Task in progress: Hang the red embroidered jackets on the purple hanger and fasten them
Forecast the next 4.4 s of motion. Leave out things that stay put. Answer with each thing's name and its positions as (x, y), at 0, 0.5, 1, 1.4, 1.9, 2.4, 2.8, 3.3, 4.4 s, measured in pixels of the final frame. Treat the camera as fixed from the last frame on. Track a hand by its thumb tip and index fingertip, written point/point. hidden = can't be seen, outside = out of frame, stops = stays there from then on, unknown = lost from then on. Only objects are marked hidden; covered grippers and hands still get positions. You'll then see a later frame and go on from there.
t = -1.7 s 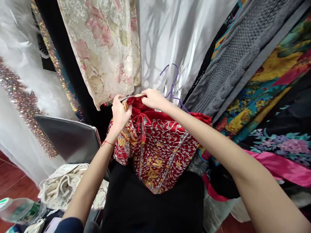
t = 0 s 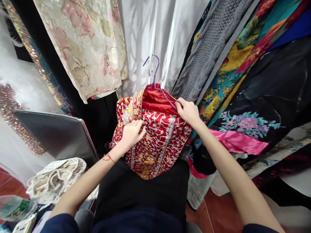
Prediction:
red and gold embroidered jacket: (130, 116) (122, 113) (116, 105) (109, 126) (141, 98) (148, 101) (130, 118) (134, 121) (139, 117)
left hand: (143, 126)/(142, 125) (126, 115)/(116, 116) (107, 96)/(106, 93) (108, 110)/(109, 111) (112, 87)/(111, 89) (119, 102)/(115, 104) (167, 108)/(165, 104) (176, 118)/(172, 117) (121, 95)/(122, 96)
right hand: (177, 103)/(175, 106) (174, 106)/(172, 108) (173, 106)/(173, 111) (172, 108)/(174, 112) (194, 98)/(193, 107) (199, 103)/(195, 111) (200, 108)/(196, 116) (205, 121)/(201, 128) (175, 131)/(176, 136)

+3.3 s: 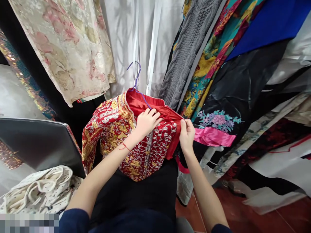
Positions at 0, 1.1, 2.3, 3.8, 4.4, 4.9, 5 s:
red and gold embroidered jacket: (121, 123) (127, 120) (148, 114) (143, 129) (138, 134) (138, 132) (138, 132)
left hand: (161, 119)/(158, 118) (109, 99)/(110, 100) (103, 105)/(101, 113) (130, 123)/(130, 125) (126, 132)/(124, 133) (124, 139)/(123, 139) (126, 141)/(126, 140)
right hand: (184, 120)/(182, 127) (160, 131)/(162, 136) (200, 115)/(195, 122) (185, 130)/(184, 132) (164, 144)/(167, 146) (152, 149)/(152, 148) (143, 149)/(144, 149)

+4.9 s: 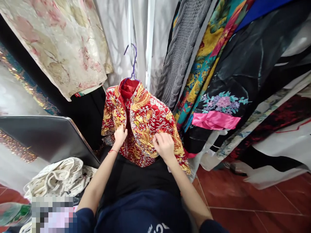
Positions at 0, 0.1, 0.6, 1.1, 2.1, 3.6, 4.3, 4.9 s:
red and gold embroidered jacket: (139, 122) (140, 121) (140, 119) (138, 121) (136, 120) (138, 113) stops
left hand: (126, 130)/(126, 129) (129, 131)/(128, 131) (139, 132)/(136, 133) (126, 101)/(126, 105) (121, 133)/(122, 135) (140, 155)/(139, 153) (143, 154)/(142, 153) (143, 154)/(143, 154)
right hand: (155, 136)/(155, 136) (146, 138)/(147, 137) (142, 125)/(148, 125) (139, 99)/(136, 96) (145, 140)/(143, 144) (141, 157)/(143, 154) (143, 156)/(145, 154) (143, 156)/(145, 153)

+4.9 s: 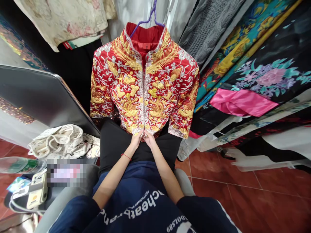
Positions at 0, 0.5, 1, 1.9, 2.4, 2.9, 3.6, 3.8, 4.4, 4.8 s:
left hand: (144, 130)/(143, 129) (144, 131)/(142, 129) (143, 130)/(140, 129) (139, 130)/(138, 129) (140, 131)/(138, 130) (139, 130)/(138, 129) (138, 128)/(138, 131) (140, 125)/(138, 129) (139, 114)/(138, 116) (138, 114)/(135, 117)
right hand: (143, 131)/(145, 129) (143, 130)/(145, 129) (145, 128)/(143, 128) (138, 130)/(139, 134) (139, 131)/(140, 133) (138, 128)/(140, 130) (140, 109)/(140, 112) (140, 109)/(141, 112) (139, 109)/(139, 113) (136, 111)/(137, 117)

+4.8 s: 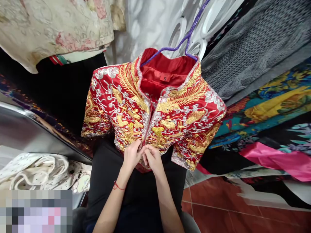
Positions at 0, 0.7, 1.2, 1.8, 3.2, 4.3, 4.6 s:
red and gold embroidered jacket: (152, 113) (153, 111) (153, 115) (157, 116) (157, 110) (158, 119) (158, 121)
left hand: (143, 146)/(139, 151) (144, 147)/(140, 152) (144, 147)/(139, 153) (146, 104)/(148, 90) (111, 67)/(112, 85) (122, 79)/(115, 95) (121, 81)/(114, 96)
right hand: (142, 147)/(142, 154) (150, 129)/(146, 137) (161, 99)/(151, 109) (157, 105)/(147, 111) (208, 101)/(207, 107) (158, 115)/(163, 109) (160, 114)/(165, 109)

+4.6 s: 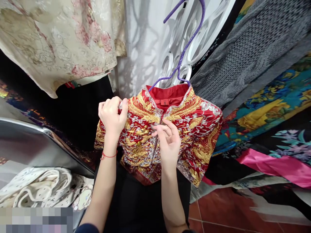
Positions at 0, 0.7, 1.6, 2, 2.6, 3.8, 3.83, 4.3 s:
red and gold embroidered jacket: (157, 132) (157, 131) (159, 127) (157, 124) (155, 122) (156, 124) (155, 124) (159, 130)
left hand: (125, 99)/(118, 112) (125, 100)/(120, 111) (129, 108)/(124, 101) (148, 149)/(145, 153) (145, 151)/(141, 158) (129, 151)/(122, 161) (129, 151)/(122, 162) (148, 140)/(134, 125)
right hand: (159, 126)/(163, 121) (162, 118)/(161, 122) (159, 139)/(159, 146) (148, 152)/(150, 158) (148, 156)/(148, 160) (147, 155)/(150, 160) (149, 153)/(151, 158) (176, 108)/(190, 96)

